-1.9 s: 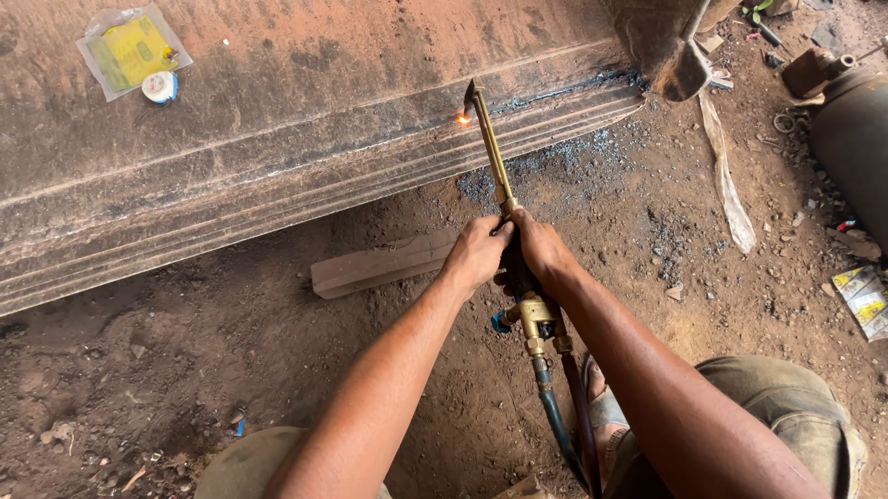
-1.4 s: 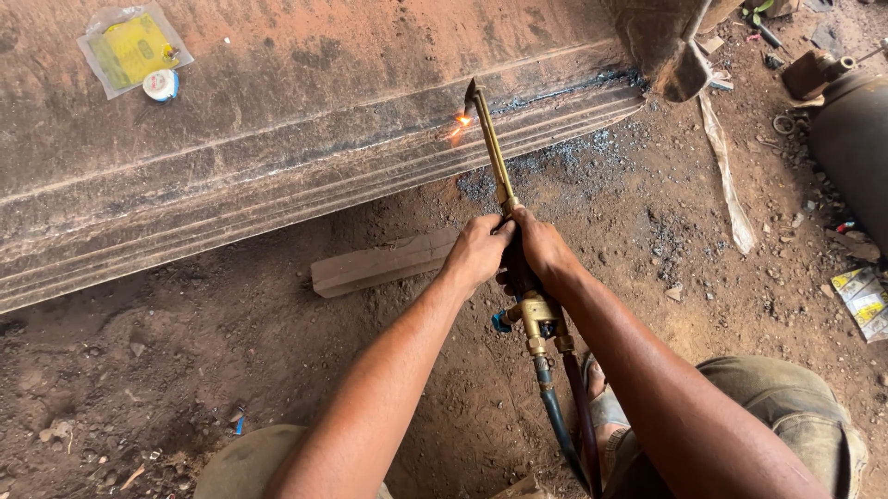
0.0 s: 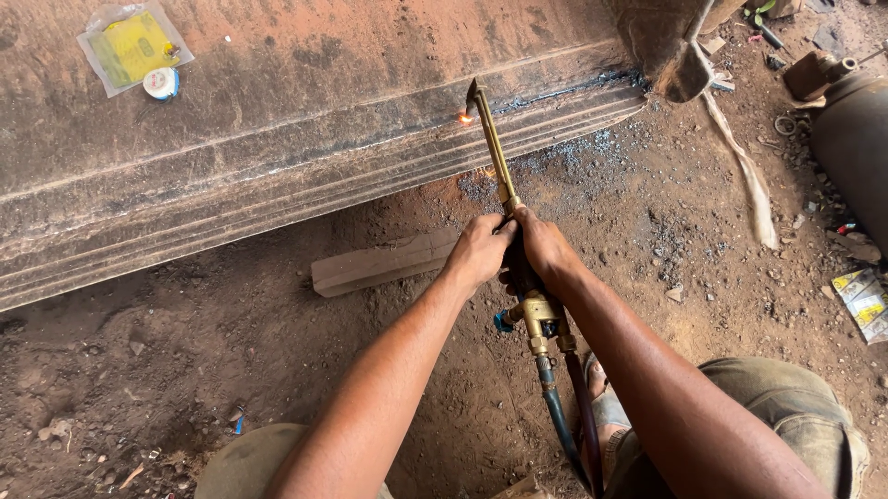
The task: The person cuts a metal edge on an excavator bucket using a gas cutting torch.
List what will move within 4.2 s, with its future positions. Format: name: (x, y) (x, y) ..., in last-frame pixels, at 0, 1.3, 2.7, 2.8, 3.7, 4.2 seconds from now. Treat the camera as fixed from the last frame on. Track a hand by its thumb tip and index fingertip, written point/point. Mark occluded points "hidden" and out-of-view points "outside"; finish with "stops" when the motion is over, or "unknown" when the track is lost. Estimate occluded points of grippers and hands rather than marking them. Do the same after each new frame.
left hand: (508, 226)/(515, 234) (509, 225)/(514, 232) (512, 225)/(502, 216) (512, 225)/(501, 217) (511, 225)/(510, 229) (512, 223)/(509, 223)

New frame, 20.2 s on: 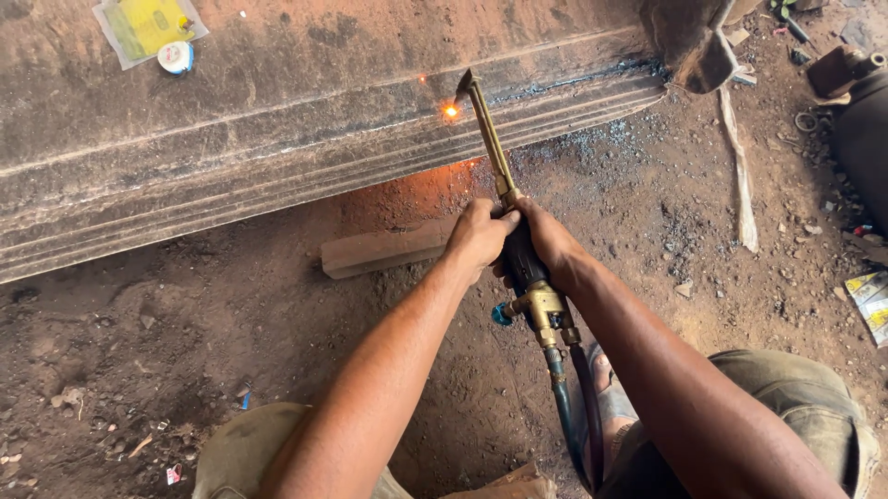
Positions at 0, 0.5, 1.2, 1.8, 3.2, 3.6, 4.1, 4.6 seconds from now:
left hand: (514, 215)/(508, 225) (522, 236)/(507, 225) (527, 236)/(508, 216) (520, 235)/(515, 223) stops

